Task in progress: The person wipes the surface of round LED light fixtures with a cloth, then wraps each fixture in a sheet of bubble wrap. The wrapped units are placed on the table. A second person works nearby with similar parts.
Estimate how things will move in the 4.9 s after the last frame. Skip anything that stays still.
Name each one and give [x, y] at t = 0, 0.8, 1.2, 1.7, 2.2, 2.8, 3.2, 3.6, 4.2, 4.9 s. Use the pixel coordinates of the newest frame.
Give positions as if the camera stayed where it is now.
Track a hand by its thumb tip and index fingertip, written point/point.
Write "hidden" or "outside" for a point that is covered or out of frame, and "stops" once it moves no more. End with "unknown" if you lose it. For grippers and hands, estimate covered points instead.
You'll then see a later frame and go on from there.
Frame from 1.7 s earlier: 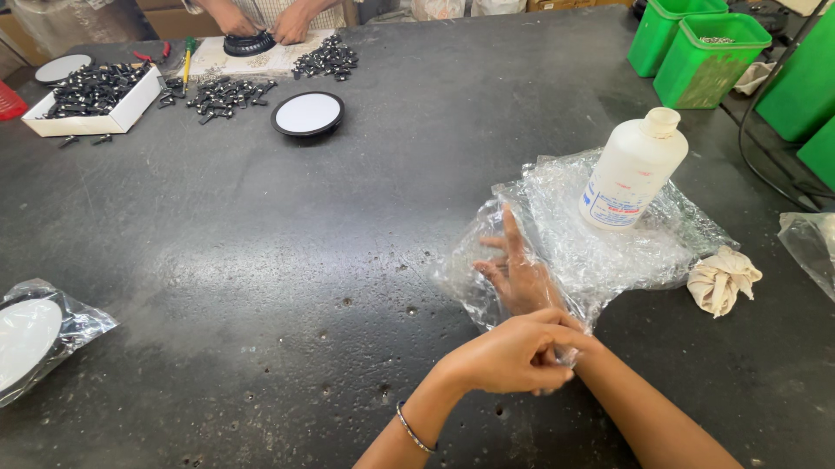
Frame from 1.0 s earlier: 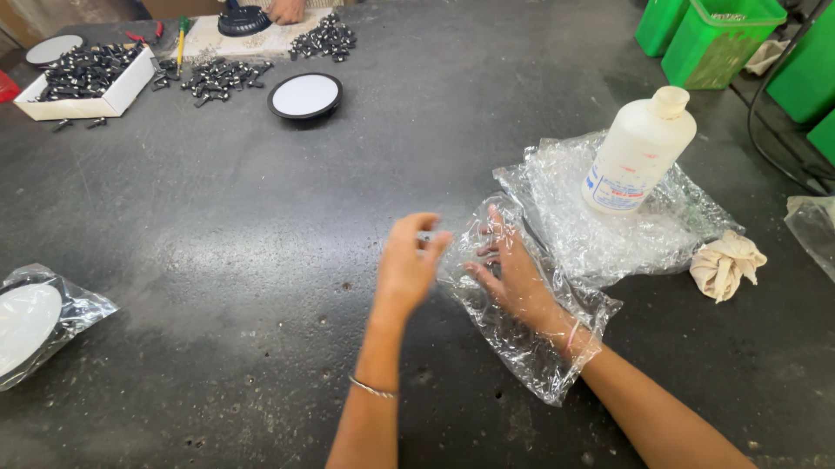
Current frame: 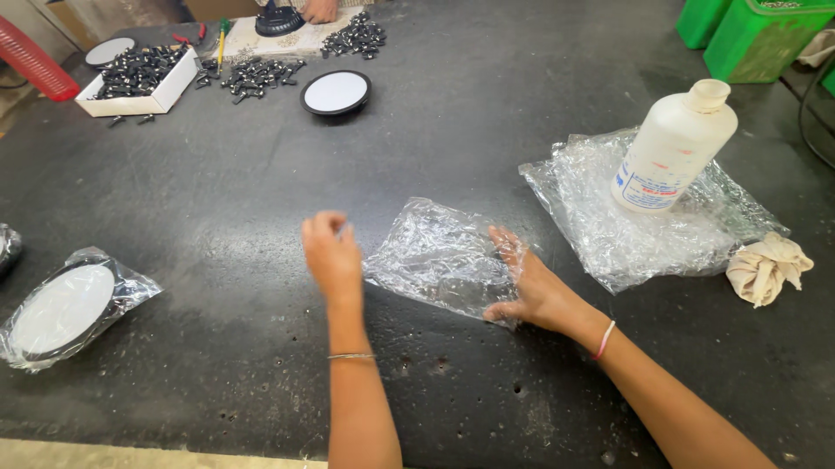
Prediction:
clear plastic bag: [446, 258] [451, 274] [456, 278] [458, 279] [459, 278] [610, 171] [664, 185] [632, 200] [568, 201] [568, 201]
white plastic bottle: [671, 149] [671, 149] [671, 149] [671, 149] [671, 149] [702, 136] outside [707, 132] [611, 149] [611, 149]
round black-rimmed LED light: [335, 94] [335, 94] [335, 94] [335, 94] [335, 94] [335, 94] [335, 94] [335, 94] [335, 94] [333, 71]
left hand: [353, 233]/[348, 223] [448, 239]/[422, 207] [449, 239]/[424, 209] [450, 235]/[425, 207] [403, 244]/[385, 236] [541, 118]/[531, 111] [605, 163]/[620, 138] [601, 178]/[607, 145] [439, 153]/[421, 128] [336, 86]/[311, 89]
right hand: [485, 320]/[493, 228] [535, 252]/[526, 234] [556, 240]/[552, 233] [523, 353]/[525, 357] [662, 151]/[747, 108] [673, 143]/[773, 87] outside [685, 138]/[778, 80] [518, 241]/[522, 205] [456, 246]/[458, 216]

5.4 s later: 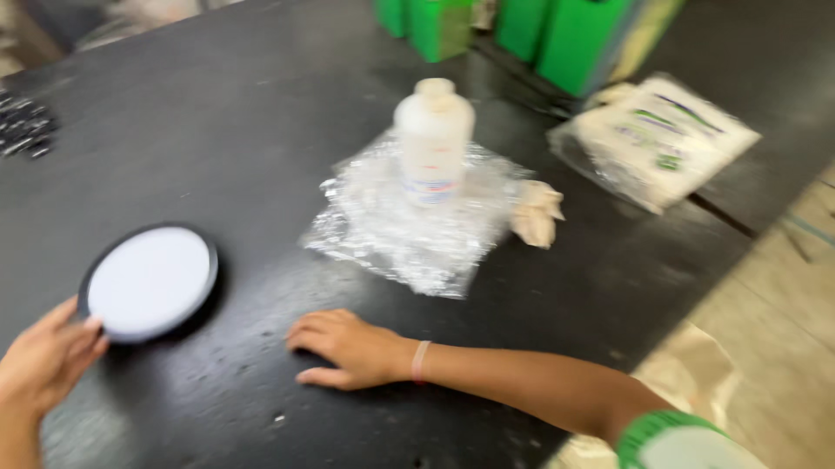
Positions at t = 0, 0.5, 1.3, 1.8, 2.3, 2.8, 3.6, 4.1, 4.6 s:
white plastic bottle: [433, 143] [433, 143] [433, 143] [433, 143] [450, 156] [450, 153] [465, 133] [550, 64] [447, 147]
cream wiping cloth: [536, 212] [536, 212] [547, 221] [600, 163] [445, 90] [449, 93] [514, 64] [565, 153] [516, 182]
round black-rimmed LED light: [150, 283] [259, 393] [289, 396] stops
left hand: [106, 306]/[96, 284] [187, 379]/[161, 360] [136, 458]/[109, 453] [145, 455]/[122, 447] [149, 453]/[124, 443] [281, 397]/[256, 375] [485, 239]/[451, 212] stops
right hand: [305, 381]/[296, 352] [428, 319]/[417, 306] [545, 233]/[545, 204] [597, 161]/[598, 156] [438, 96]/[445, 83] [440, 114]/[445, 101] [505, 67]/[496, 66] [575, 108]/[558, 99] [459, 92]/[450, 83]

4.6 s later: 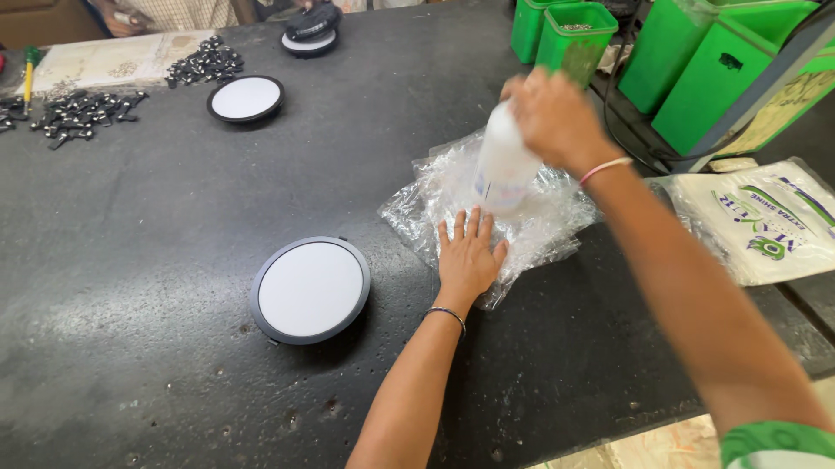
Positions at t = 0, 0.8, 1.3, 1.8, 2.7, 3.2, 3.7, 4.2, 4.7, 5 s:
white plastic bottle: [508, 154] [477, 151] stops
cream wiping cloth: [552, 195] [424, 208] [340, 257] [294, 294] [278, 230] [330, 308] [265, 259] [322, 306] [331, 219] [278, 220]
round black-rimmed LED light: [311, 289] [311, 289] [319, 279] [325, 272] [327, 270] [327, 269] [324, 265] [325, 266] [323, 266] [318, 258]
left hand: [506, 240]/[488, 209] [290, 241]/[278, 221] [273, 291]/[272, 267] [274, 288]/[274, 264] [277, 285]/[275, 263] [272, 284]/[270, 261] [265, 273]/[270, 255] [266, 274]/[267, 255] [262, 274]/[262, 254] [260, 271]/[260, 252]
right hand: [518, 97]/[514, 88] [423, 202]/[410, 189] [358, 263]/[337, 238] [320, 297]/[282, 288] [299, 241]/[275, 228] [357, 310]/[321, 310] [293, 267]/[266, 259] [338, 317]/[322, 302] [348, 224]/[332, 214] [295, 230]/[275, 219]

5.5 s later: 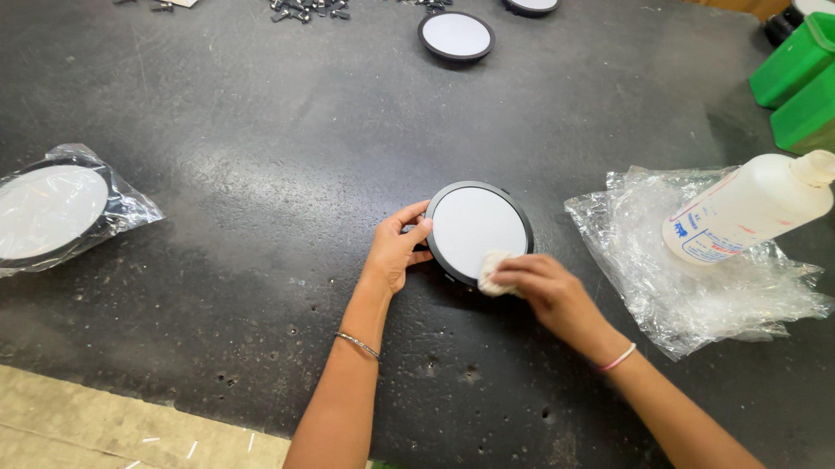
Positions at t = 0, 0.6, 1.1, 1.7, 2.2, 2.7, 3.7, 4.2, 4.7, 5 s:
clear plastic bag: [689, 258] [689, 258] [689, 258] [689, 258] [689, 258] [689, 258] [480, 180] [443, 202] [429, 226] [409, 220]
white plastic bottle: [746, 207] [746, 207] [746, 207] [746, 207] [746, 207] [746, 230] [745, 232] [741, 220] stops
cream wiping cloth: [497, 274] [477, 185] [466, 303] [722, 396] [815, 388] stops
round black-rimmed LED light: [479, 233] [477, 236] [475, 244] [498, 293] [536, 307] stops
left hand: [432, 222]/[434, 206] [429, 227]/[431, 207] [419, 232]/[422, 211] [417, 274]/[426, 240] [428, 259]/[427, 232] [615, 270]/[607, 229] [393, 167]/[390, 170] [365, 187]/[365, 181] [339, 188]/[313, 168] [470, 249]/[455, 176]
right hand: [510, 288]/[487, 276] [487, 200]/[476, 187] [487, 321]/[475, 300] [758, 411]/[753, 378] outside [710, 199]/outside [711, 212]/outside [537, 233]/[536, 228] [482, 218]/[485, 219] [474, 204]/[455, 209]

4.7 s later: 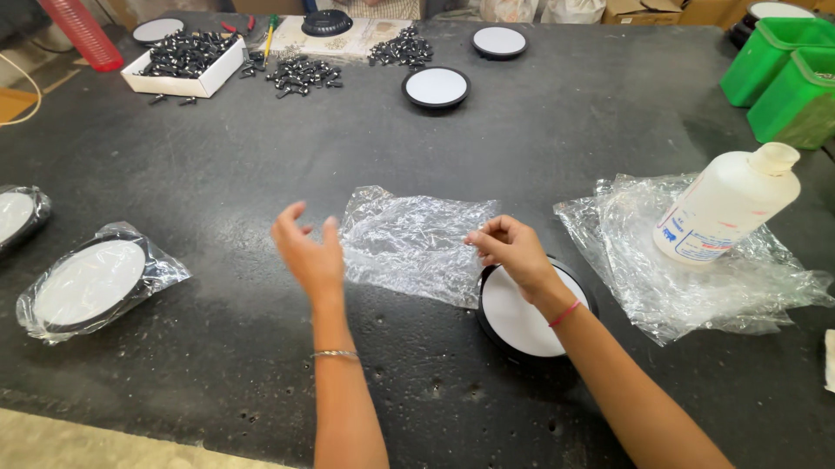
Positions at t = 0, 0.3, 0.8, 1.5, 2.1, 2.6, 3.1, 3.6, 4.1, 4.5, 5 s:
clear plastic bag: [417, 245] [394, 239] [393, 234] [418, 240] [428, 243] [437, 244] [450, 263] [479, 273] [487, 277] [496, 284] [506, 269]
round black-rimmed LED light: [534, 309] [534, 309] [534, 309] [576, 298] [531, 287] [521, 291] [502, 306] [486, 292] [473, 283] [471, 275] [485, 264]
left hand: [339, 224]/[314, 209] [464, 264]/[440, 198] [434, 224]/[429, 220] [458, 256]/[475, 235] [460, 275]/[481, 241] [490, 289]/[510, 249] [490, 294]/[512, 255] [549, 335]/[581, 298] [541, 354]/[574, 294] [492, 365]/[509, 283] [479, 266]/[499, 260]
right hand: [473, 235]/[478, 236] [461, 222]/[446, 229] [500, 374]/[506, 319] [644, 265]/[630, 262] [594, 281]/[577, 273] [578, 286]/[562, 277] [554, 294]/[536, 299] [547, 307]/[537, 302] [541, 301]/[536, 288] [530, 317]/[516, 294] [613, 275]/[594, 262]

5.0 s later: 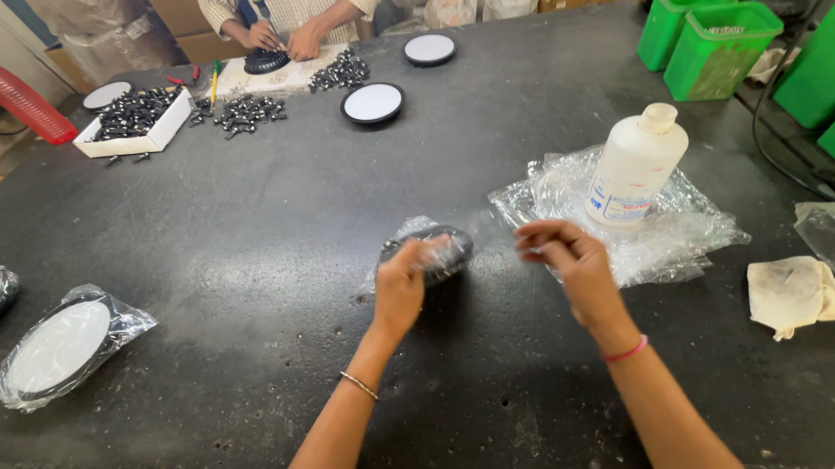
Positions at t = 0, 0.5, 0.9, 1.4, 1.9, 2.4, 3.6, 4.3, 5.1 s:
clear plastic bag: [424, 254] [467, 276] [462, 288] [453, 337] [461, 361] [481, 366] [492, 320] [279, 292] [72, 325]
round black-rimmed LED light: [425, 255] [477, 292] [471, 301] [452, 346] [457, 369] [475, 371] [494, 327] [277, 294] [69, 324]
left hand: [421, 258]/[437, 249] [418, 224]/[432, 230] [414, 225]/[432, 229] [436, 297]/[435, 286] [462, 411]/[447, 344] [477, 365]/[478, 343] [498, 359]/[488, 312] [237, 337]/[205, 331] [85, 319]/[7, 359]
right hand: [537, 243]/[520, 234] [501, 229]/[485, 237] [487, 253]/[468, 244] [496, 361]/[473, 313] [493, 367]/[475, 335] [513, 364]/[491, 341] [536, 345]/[525, 302] [481, 340]/[467, 297] [502, 311]/[491, 298]

